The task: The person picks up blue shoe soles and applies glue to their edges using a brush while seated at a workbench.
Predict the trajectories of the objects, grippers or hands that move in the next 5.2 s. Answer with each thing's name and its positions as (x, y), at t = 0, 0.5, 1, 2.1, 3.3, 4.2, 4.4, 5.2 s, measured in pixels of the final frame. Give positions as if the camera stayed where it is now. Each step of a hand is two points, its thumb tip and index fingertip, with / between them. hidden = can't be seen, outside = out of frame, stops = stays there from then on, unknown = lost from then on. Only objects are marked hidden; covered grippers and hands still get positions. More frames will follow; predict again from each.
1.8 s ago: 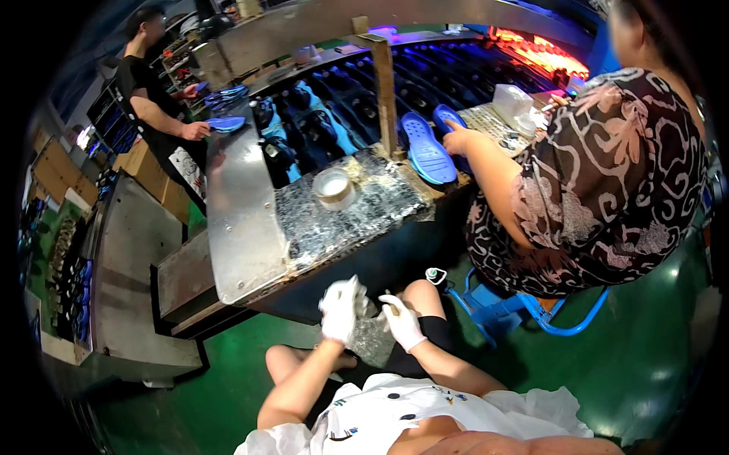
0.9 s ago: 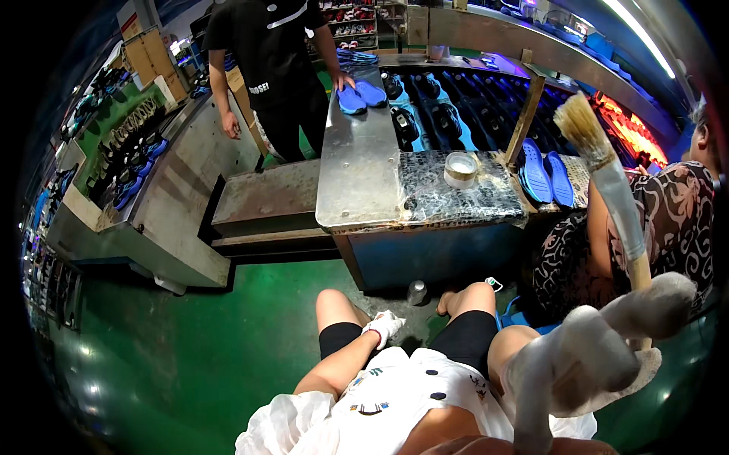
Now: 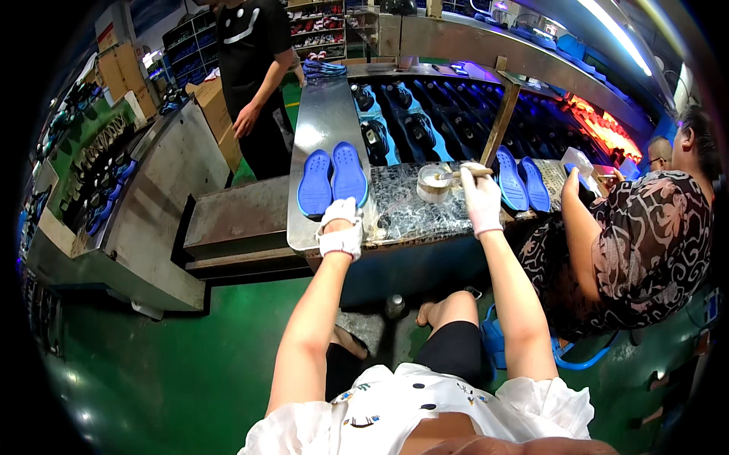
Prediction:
wooden-handled glue brush: (461, 174) (450, 168) (450, 179) (439, 258) (461, 266) (423, 311) stops
blue shoe sole: (349, 175) (351, 222) (357, 228) (351, 209) (323, 202) (531, 181) stops
blue shoe sole: (314, 183) (314, 183) (314, 183) (314, 183) (314, 183) (314, 183) (314, 183) (281, 208)
left hand: (355, 213)/(351, 202) (344, 269)/(341, 262) (341, 240)/(345, 248) (388, 247)/(371, 233) (348, 214)/(346, 218) (545, 196)/(533, 196) (498, 194)/(492, 190) (270, 213)/(271, 227)
right hand: (464, 170)/(463, 168) (447, 163)/(448, 161) (448, 183)/(450, 174) (440, 254)/(440, 250) (468, 263)/(463, 261) (417, 306)/(419, 310) (417, 304)/(417, 312) (422, 302)/(421, 305)

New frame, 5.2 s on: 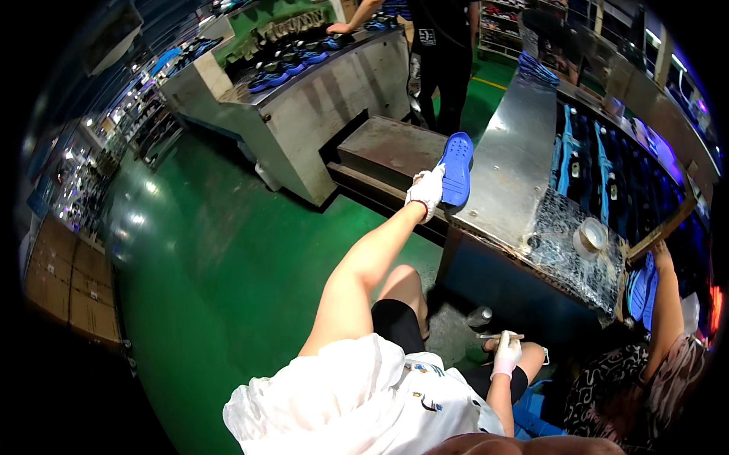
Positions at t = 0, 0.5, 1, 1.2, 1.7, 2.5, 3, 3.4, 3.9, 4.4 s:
wooden-handled glue brush: (499, 337) (549, 325) (546, 326) (545, 322) (542, 322) (504, 336) (573, 311) (502, 352) (494, 343) (491, 329)
blue shoe sole: (457, 169) (451, 178) (483, 208) (483, 208) (483, 209) (511, 211) (515, 259) (556, 267) (648, 289) (638, 285)
left hand: (444, 166)/(435, 179) (476, 214)/(448, 196) (506, 261)/(483, 235) (504, 262)/(483, 237) (504, 260)/(481, 234) (509, 215)/(512, 230) (523, 290)/(516, 269) (552, 296)/(549, 283) (646, 303)/(630, 302) (475, 299)/(466, 301)
right hand: (507, 331)/(504, 333) (552, 329)/(553, 322) (543, 326)/(549, 319) (544, 322)/(550, 315) (541, 322)/(544, 317) (506, 337)/(508, 332) (552, 314)/(573, 304) (500, 344)/(511, 334) (491, 340)/(496, 330) (477, 335)/(479, 327)

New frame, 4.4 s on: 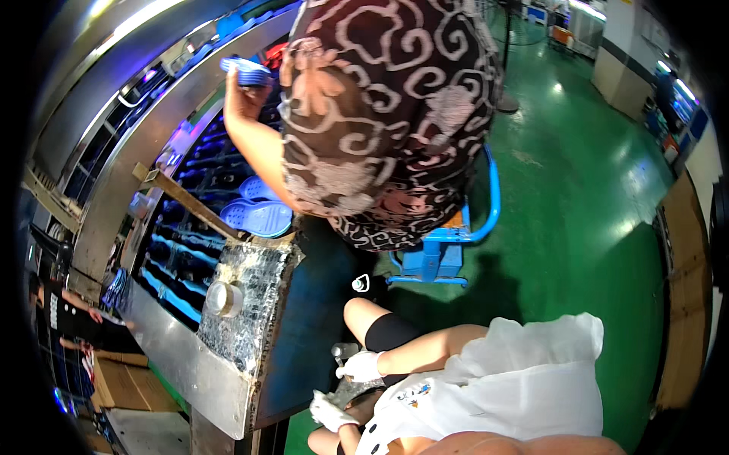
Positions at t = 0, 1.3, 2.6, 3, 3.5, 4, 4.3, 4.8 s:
wooden-handled glue brush: (341, 364) (350, 373) (367, 376) (366, 369) (365, 378) (368, 375) stops
left hand: (318, 385)/(324, 389) (360, 368)/(362, 373) (364, 384)/(355, 391) (339, 391)/(337, 392) outside outside outside outside
right hand: (350, 377)/(343, 376) (360, 387)/(364, 384) (369, 377)/(363, 376) stops

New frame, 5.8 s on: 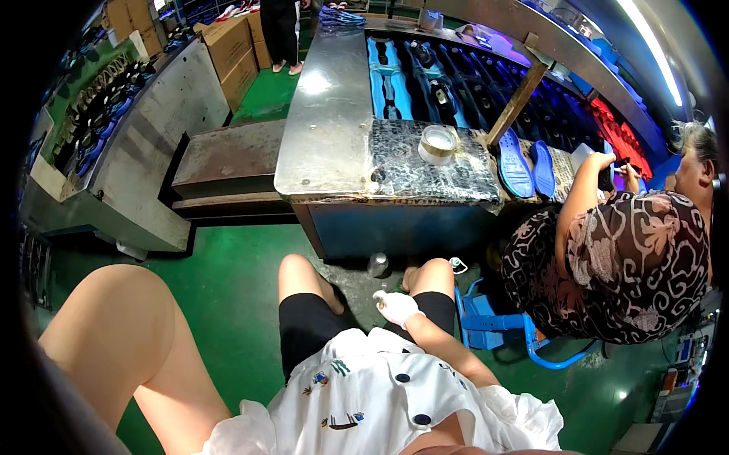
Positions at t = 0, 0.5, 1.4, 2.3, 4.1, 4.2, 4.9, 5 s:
wooden-handled glue brush: (382, 300) (376, 299) hidden (379, 296) (367, 294) (368, 294) (373, 296) (367, 294)
left hand: (158, 427)/(132, 358) (104, 149)/(112, 111) (415, 328)/(439, 303) (377, 284)/(380, 296) (366, 284)/(357, 286) (367, 284)/(357, 286) (366, 283)/(366, 292) (357, 280)/(358, 287)
right hand: (378, 304)/(376, 296) (371, 303)/(369, 297) (385, 299)/(384, 291) (380, 301)/(380, 297) (368, 299)/(368, 295) (368, 299)/(368, 295) (369, 301)/(372, 292) (362, 302)/(365, 290)

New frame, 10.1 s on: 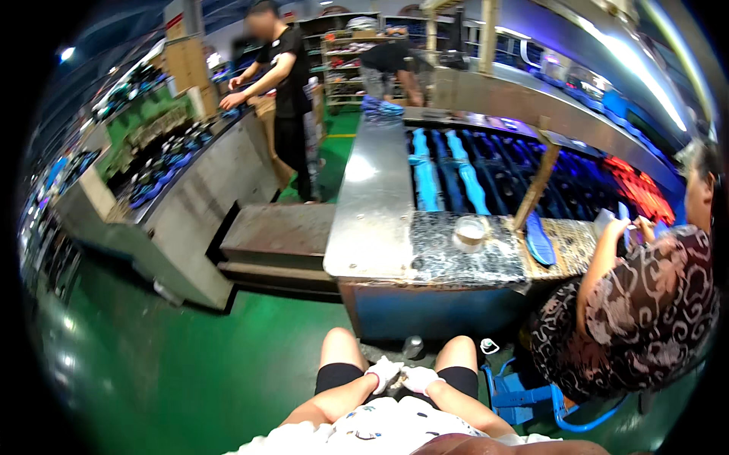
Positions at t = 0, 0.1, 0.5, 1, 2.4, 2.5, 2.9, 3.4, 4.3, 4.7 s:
wooden-handled glue brush: (402, 377) (401, 376) (403, 378) (401, 376) (401, 374) (400, 373) (464, 296) (487, 225) (481, 226) (486, 231)
left hand: (402, 365)/(391, 365) (402, 364)/(392, 367) (404, 365)/(393, 367) (400, 367)/(393, 369) (394, 365)/(388, 368) (390, 362)/(383, 363) (388, 357)/(392, 363) (396, 358)/(399, 364) (396, 352)/(397, 358) (412, 236)/(411, 220)
right hand: (401, 379)/(402, 372) (400, 378)/(402, 371) (404, 379)/(405, 373) (401, 380)/(404, 376) (404, 377)/(403, 375) (402, 376)/(402, 372) (471, 295)/(470, 290) (493, 215)/(496, 219) (481, 223)/(483, 223) (482, 227)/(485, 222)

